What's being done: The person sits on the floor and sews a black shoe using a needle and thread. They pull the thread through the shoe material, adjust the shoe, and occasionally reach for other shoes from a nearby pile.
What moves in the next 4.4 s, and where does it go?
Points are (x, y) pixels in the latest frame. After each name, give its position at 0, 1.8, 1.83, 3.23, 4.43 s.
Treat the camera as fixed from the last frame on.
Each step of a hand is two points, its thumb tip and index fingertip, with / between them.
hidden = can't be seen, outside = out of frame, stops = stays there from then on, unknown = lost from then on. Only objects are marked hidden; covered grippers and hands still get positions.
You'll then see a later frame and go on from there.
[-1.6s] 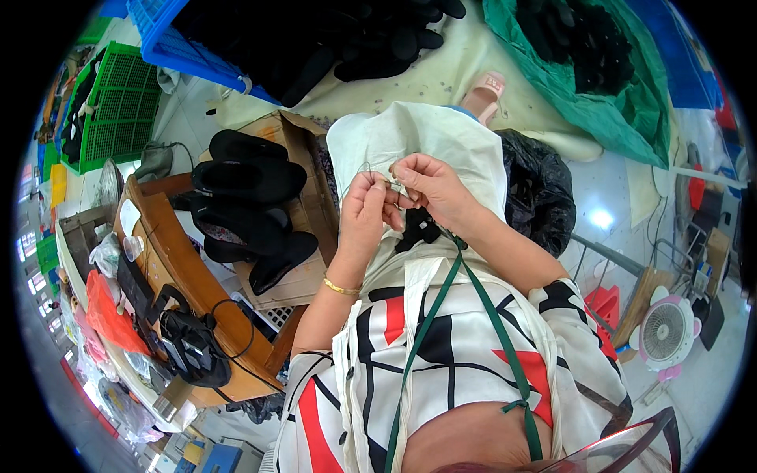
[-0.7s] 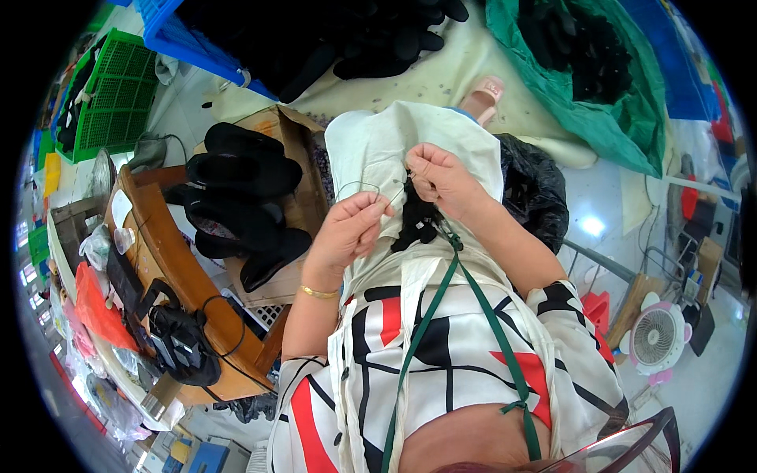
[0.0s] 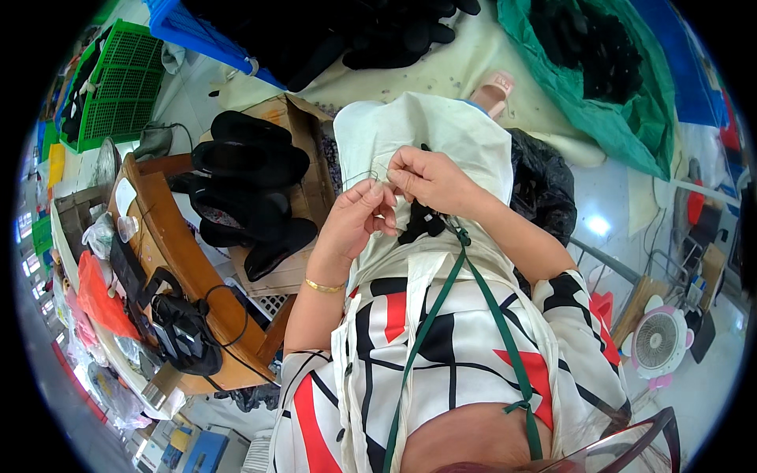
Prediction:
needle with black thread: (374, 176) (373, 194) (373, 195) (380, 193) (383, 184)
left hand: (377, 185)/(389, 200) (350, 172)/(355, 178) (351, 172)/(356, 179) (361, 176)/(366, 179) (372, 175)/(378, 181)
right hand: (390, 175)/(395, 179) (386, 200)/(391, 200) (386, 200)/(392, 200) (386, 188)/(391, 188) (385, 181)/(391, 192)

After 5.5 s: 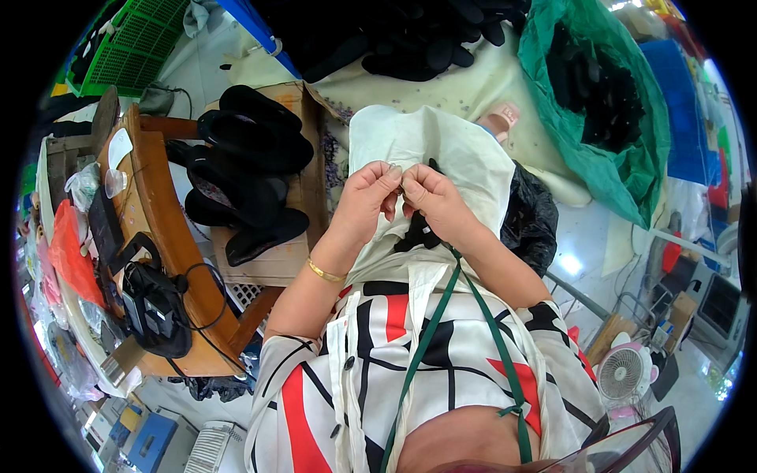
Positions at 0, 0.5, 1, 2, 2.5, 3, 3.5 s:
needle with black thread: (401, 180) (401, 172) (367, 189) (309, 181) (304, 189) (307, 212) (302, 209)
left hand: (395, 170)/(397, 182) (396, 163)/(395, 176) (356, 181)/(354, 185) (258, 205)/(264, 211) (274, 207)/(279, 210) (300, 209)/(306, 212) (227, 283)/(237, 285)
right hand: (405, 181)/(405, 190) (408, 174)/(407, 181) (373, 188)/(381, 186) (380, 149)/(383, 155) (339, 173)/(337, 167) (309, 215)/(320, 217) (360, 138)/(364, 142)

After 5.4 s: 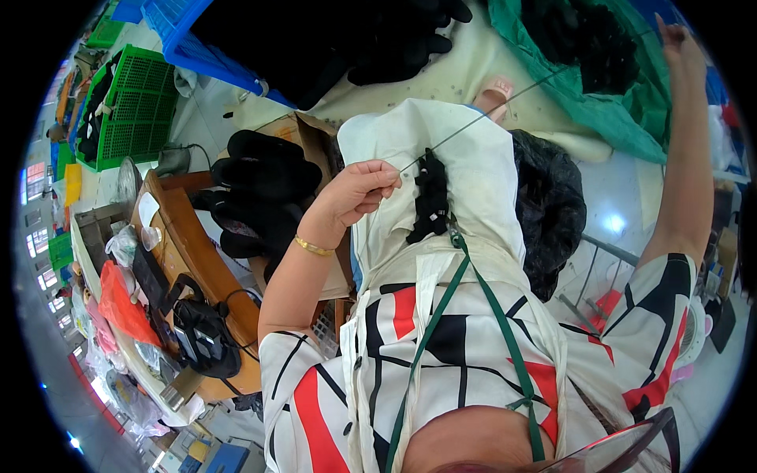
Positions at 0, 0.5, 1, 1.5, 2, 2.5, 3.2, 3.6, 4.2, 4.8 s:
needle with black thread: (455, 134) (416, 154) (395, 184) (402, 173) (389, 182) (398, 168) (392, 173) (385, 170) (391, 155) (386, 160)
small thread snips: (453, 222) (453, 222) (453, 222) (453, 222) (453, 222) (453, 222) (453, 222) (453, 222) (462, 224) (419, 216)
left hand: (393, 172)/(395, 181) (395, 187)/(396, 193) (371, 209)/(372, 208) (397, 187)/(397, 188) (375, 209)/(378, 211) (395, 180)/(391, 173) (384, 201)/(385, 203) (382, 201)/(382, 202) (382, 194)/(382, 195) (375, 190)/(380, 189)

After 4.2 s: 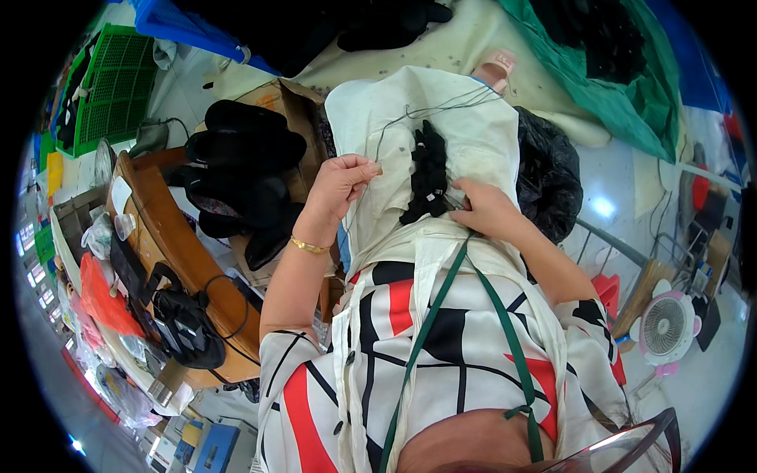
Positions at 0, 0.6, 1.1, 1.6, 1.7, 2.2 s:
needle with black thread: (388, 125) (382, 130) (381, 133) (391, 171) (388, 173) (393, 160)
small thread snips: (461, 205) (416, 195) (376, 187) (408, 208) (408, 208) hidden
left hand: (376, 168)/(375, 170) (368, 164)/(373, 163) (371, 164)/(375, 163) (386, 176)/(386, 182) (379, 169)/(381, 174) (378, 166)/(377, 169)
right hand: (455, 212)/(459, 190) (386, 195)/(394, 200) (376, 198)/(390, 201) (396, 187)/(389, 169) (400, 179)/(398, 170) (402, 167)/(405, 170)

